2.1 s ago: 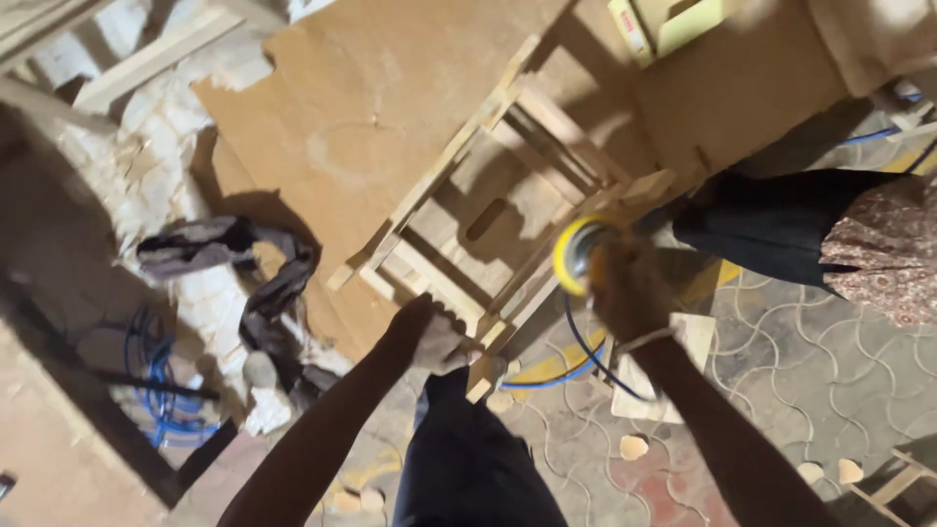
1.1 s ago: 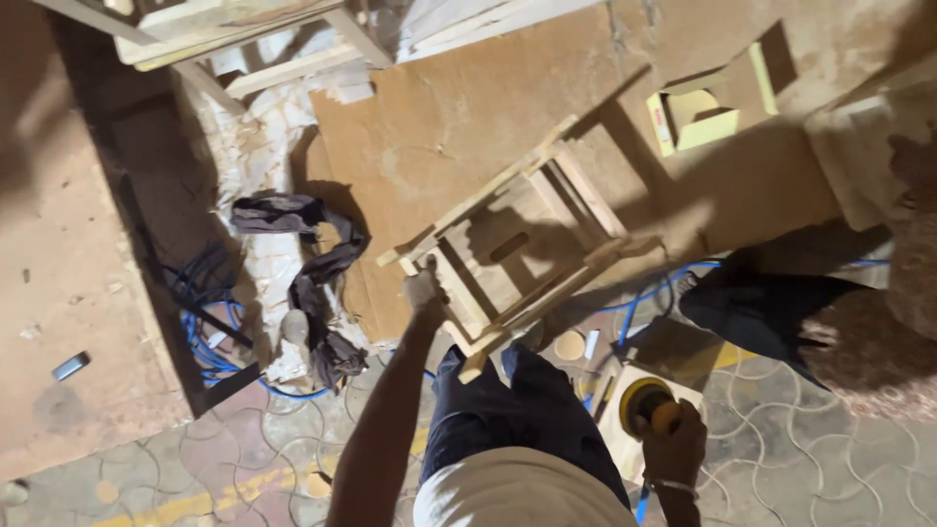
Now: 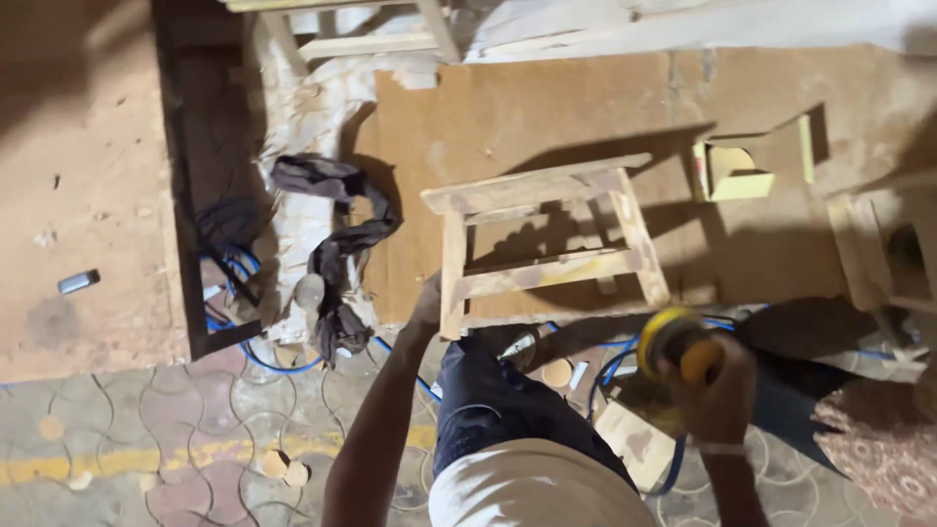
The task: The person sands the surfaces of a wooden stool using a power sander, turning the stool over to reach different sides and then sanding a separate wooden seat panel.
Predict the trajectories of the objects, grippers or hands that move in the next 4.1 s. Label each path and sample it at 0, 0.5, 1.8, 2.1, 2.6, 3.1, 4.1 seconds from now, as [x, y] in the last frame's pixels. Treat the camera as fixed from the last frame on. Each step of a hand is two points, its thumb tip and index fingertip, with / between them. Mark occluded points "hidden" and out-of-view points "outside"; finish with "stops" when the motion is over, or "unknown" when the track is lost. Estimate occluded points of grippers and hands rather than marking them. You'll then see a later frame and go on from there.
small wooden stool: [542, 239] [549, 251] [573, 266] [589, 266] [585, 254] [582, 239] [561, 252]
yellow and orange power sander: [681, 348] [484, 304] [467, 283] [502, 244] [576, 230] [518, 233] [656, 224]
left hand: [465, 288]/[466, 276] [480, 306]/[480, 277] [433, 288]/[474, 288] [461, 290]/[491, 297] [476, 274]/[501, 277] [458, 264]/[490, 261] [501, 283]/[476, 275]
right hand: [656, 363]/[704, 338] [479, 325]/[488, 281] [459, 310]/[461, 266] [492, 268]/[499, 218] [564, 253]/[581, 205] [512, 265]/[517, 213] [641, 249]/[674, 207]

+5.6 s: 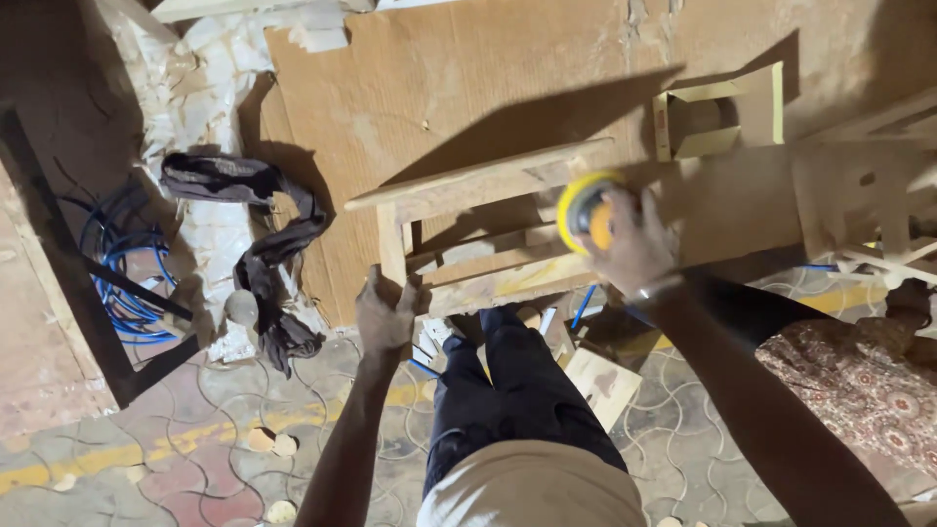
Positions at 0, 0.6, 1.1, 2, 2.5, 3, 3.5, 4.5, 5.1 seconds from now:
yellow and orange power sander: [596, 215] [637, 236] [491, 278] [539, 265] [500, 287] [624, 191] [587, 212] [384, 344] [414, 245]
left hand: [418, 278]/[404, 279] [423, 272]/[392, 256] [394, 269]/[389, 245] [388, 261]/[398, 260] [412, 257]/[388, 247] [420, 268]/[388, 248] [414, 271]/[388, 255] [330, 257]/[407, 255] [359, 261]/[428, 262]
right hand: [582, 247]/[610, 201] [613, 253]/[656, 212] [499, 311]/[502, 261] [526, 282]/[530, 221] [495, 311]/[500, 281] [620, 203]/[648, 158] [578, 232]/[614, 184] [387, 351]/[375, 314] [410, 277]/[416, 216]

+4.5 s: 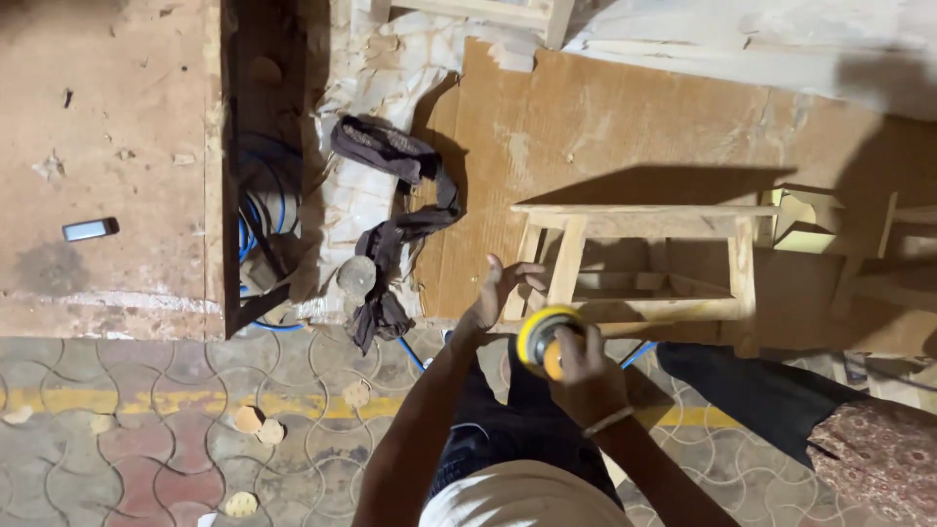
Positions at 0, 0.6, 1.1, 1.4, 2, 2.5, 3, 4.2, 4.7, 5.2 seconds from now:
small wooden stool: [644, 271] [654, 280] [634, 270] [636, 275] [638, 266] [635, 261] [623, 270] [638, 261] [665, 251] [669, 256]
yellow and orange power sander: [552, 344] [585, 262] [741, 232] [671, 203] [733, 208] [556, 203] [804, 218] [626, 280] [557, 276] [588, 295]
left hand: [491, 253]/[549, 269] [514, 264]/[558, 281] [564, 290]/[522, 272] [564, 304]/[532, 278] [567, 296]/[529, 269] [569, 297]/[537, 278] [553, 296]/[521, 273] [563, 278]/[534, 253] [581, 264]/[546, 241] [583, 271]/[549, 250]
right hand: [547, 351]/[557, 314] [571, 290]/[598, 237] [711, 247]/[761, 223] [650, 222]/[685, 196] [713, 205]/[746, 171] [559, 230]/[554, 179] [792, 226]/[843, 191] [613, 287]/[622, 282] [549, 279]/[553, 266] [502, 317]/[510, 295]

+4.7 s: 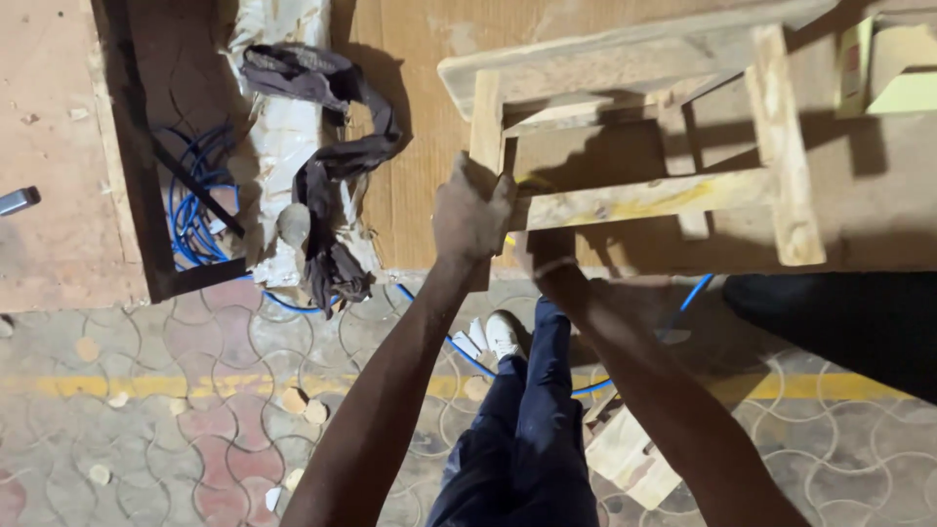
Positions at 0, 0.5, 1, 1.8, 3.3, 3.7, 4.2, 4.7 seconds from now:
small wooden stool: [632, 139] [642, 146] [589, 141] [575, 168] [617, 207] [625, 186] [635, 202] [625, 198]
yellow and orange power sander: [530, 212] [575, 232] [621, 252] [734, 337] [498, 159] [468, 283] [470, 231] [696, 239]
left hand: [507, 178]/[463, 155] [514, 188]/[471, 168] [482, 183]/[433, 158] [571, 170]/[519, 128] [544, 252]/[510, 194] [516, 203]/[536, 196] [533, 208]/[557, 204] [503, 195]/[532, 220]
right hand: [520, 218]/[524, 200] [466, 271]/[475, 243] [600, 268]/[626, 244] [707, 346]/[761, 322] [489, 186]/[510, 78] [493, 329]/[462, 218] [479, 274]/[464, 176] [673, 285]/[720, 192]

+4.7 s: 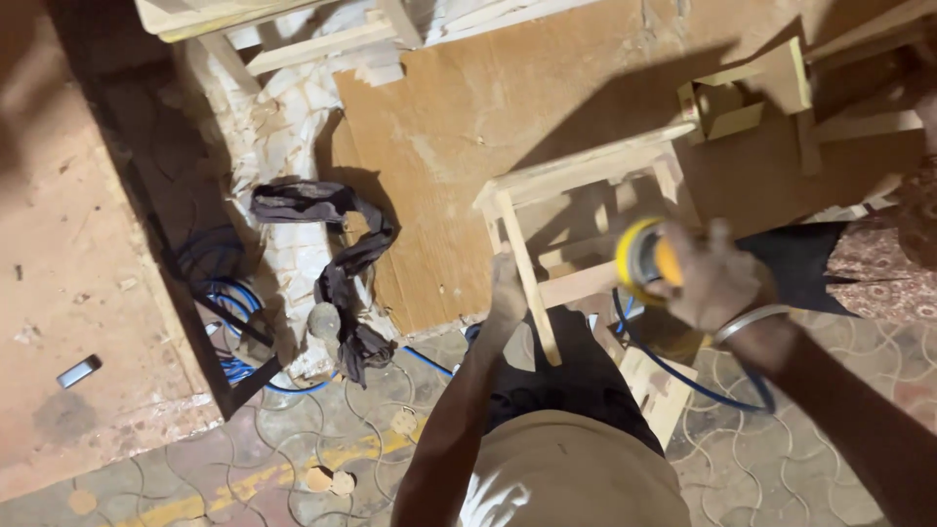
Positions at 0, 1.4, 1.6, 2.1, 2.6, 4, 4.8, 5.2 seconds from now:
small wooden stool: [593, 234] [589, 244] [589, 247] [592, 247] [597, 249] [597, 248] [618, 243] [615, 233]
yellow and orange power sander: [650, 261] [713, 289] [715, 290] [690, 213] [615, 213] [708, 298] [688, 220] [595, 154]
left hand: [504, 249]/[529, 263] [523, 258]/[525, 249] [525, 259]/[527, 250] [525, 258]/[528, 253] [504, 250]/[534, 253] [505, 257]/[526, 263] [555, 246]/[524, 213] [548, 262]/[507, 218]
right hand: [644, 292]/[656, 229] [714, 317]/[726, 261] [717, 318]/[726, 263] [697, 220]/[719, 178] [632, 240]/[617, 177] [714, 330]/[721, 282] [701, 248]/[690, 208] [597, 189]/[566, 173]

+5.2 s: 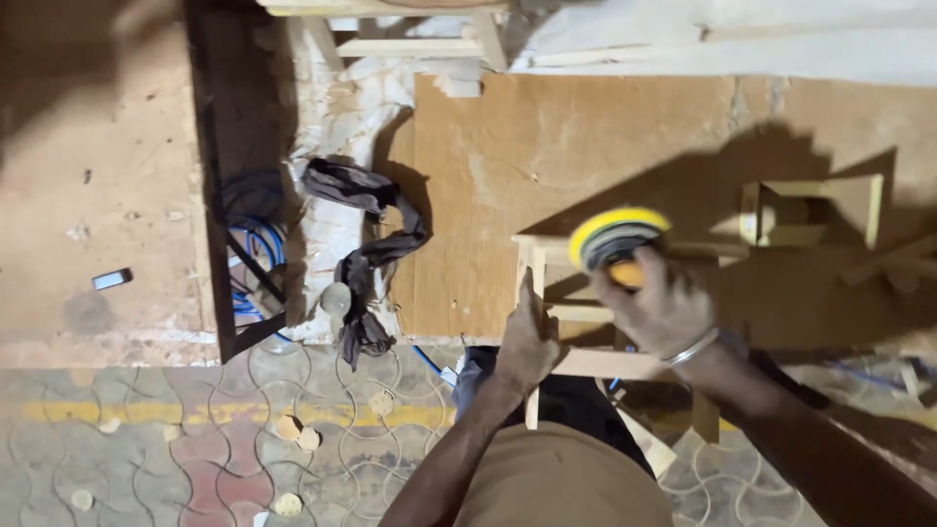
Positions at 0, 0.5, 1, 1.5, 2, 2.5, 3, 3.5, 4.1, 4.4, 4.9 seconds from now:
small wooden stool: [622, 315] [623, 313] [624, 313] [607, 313] [611, 312] [631, 305] [634, 305] [637, 301] [636, 281] [628, 289] [640, 292]
yellow and orange power sander: [621, 247] [592, 225] [718, 237] [675, 223] [762, 281] [622, 361] [543, 354] [589, 315] [585, 295] [565, 303] [603, 260]
left hand: [554, 322]/[526, 272] [553, 312]/[529, 265] [552, 316]/[533, 268] [544, 308]/[523, 269] [551, 314]/[540, 269] [563, 305]/[542, 262] [555, 298]/[540, 260] [560, 300]/[540, 260] [566, 285]/[552, 246] [566, 304]/[564, 288] [569, 294]/[556, 253]
right hand: [615, 278]/[589, 258] [606, 257]/[594, 204] [699, 259]/[711, 205] [667, 252]/[657, 222] [750, 293]/[793, 269] [625, 357]/[638, 339] [547, 374]/[542, 350] [572, 338]/[575, 317] [569, 323]/[584, 308] [576, 329]/[590, 309] [596, 283]/[609, 255]

